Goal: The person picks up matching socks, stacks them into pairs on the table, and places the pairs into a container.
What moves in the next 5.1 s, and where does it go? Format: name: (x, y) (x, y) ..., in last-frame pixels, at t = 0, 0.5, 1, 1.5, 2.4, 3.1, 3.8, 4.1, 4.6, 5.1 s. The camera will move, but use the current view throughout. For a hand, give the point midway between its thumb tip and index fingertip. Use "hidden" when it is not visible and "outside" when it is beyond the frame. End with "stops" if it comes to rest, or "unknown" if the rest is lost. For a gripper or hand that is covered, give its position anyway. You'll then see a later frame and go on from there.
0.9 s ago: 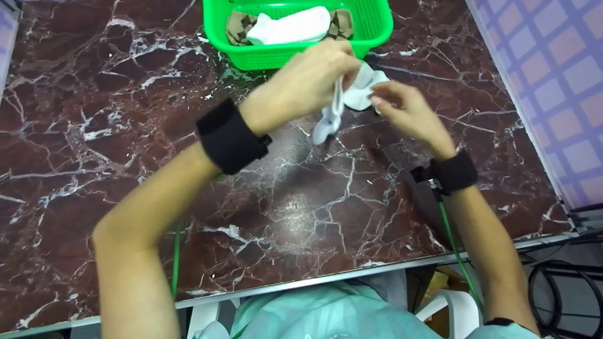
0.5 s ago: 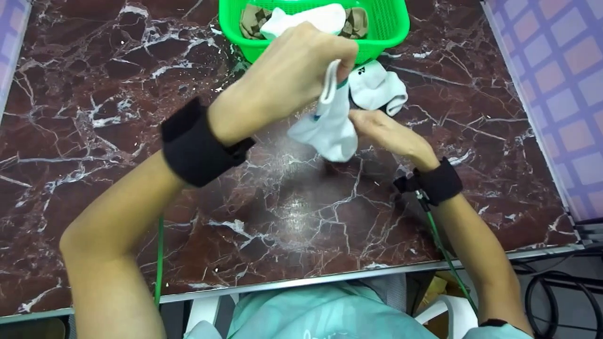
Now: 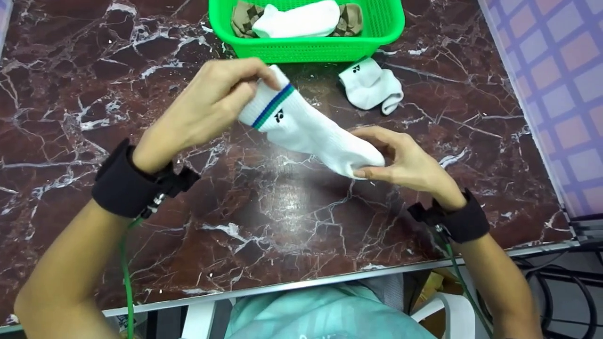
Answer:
white sock with blue and green stripes: (311, 130) (320, 134) (313, 148) (320, 147) (306, 162) stops
white sock with blue and green stripes: (370, 86) (370, 86) (370, 86) (370, 86) (370, 86) (366, 85) (370, 78) (348, 89) (334, 117) (334, 135)
left hand: (261, 87) (262, 130) (275, 157) (277, 157) (277, 151) (277, 143) (289, 124) (288, 103) (294, 99) (288, 110)
right hand: (349, 151) (374, 143) (367, 142) (361, 147) (386, 107) (380, 93) (384, 77) (369, 89) (360, 114) (373, 122)

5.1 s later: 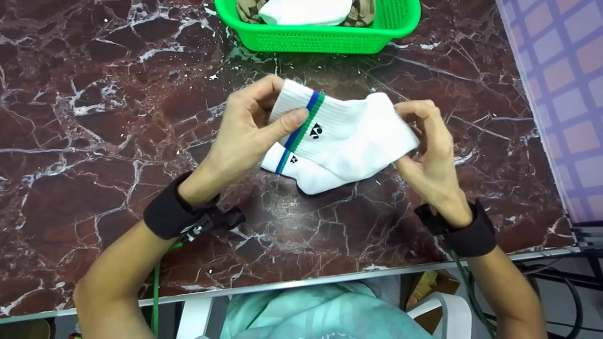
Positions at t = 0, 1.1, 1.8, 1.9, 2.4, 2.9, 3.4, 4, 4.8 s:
white sock with blue and green stripes: (349, 135) (334, 147) (331, 163) (334, 164) (335, 164) (332, 163) (332, 164) (331, 164) (329, 129)
left hand: (301, 106) (320, 85) (274, 117) (273, 126) (278, 145) (275, 143) (269, 138) (280, 139) (276, 107)
right hand: (388, 122) (367, 159) (402, 161) (408, 155) (393, 136) (380, 140) (384, 131) (375, 142) (369, 115)

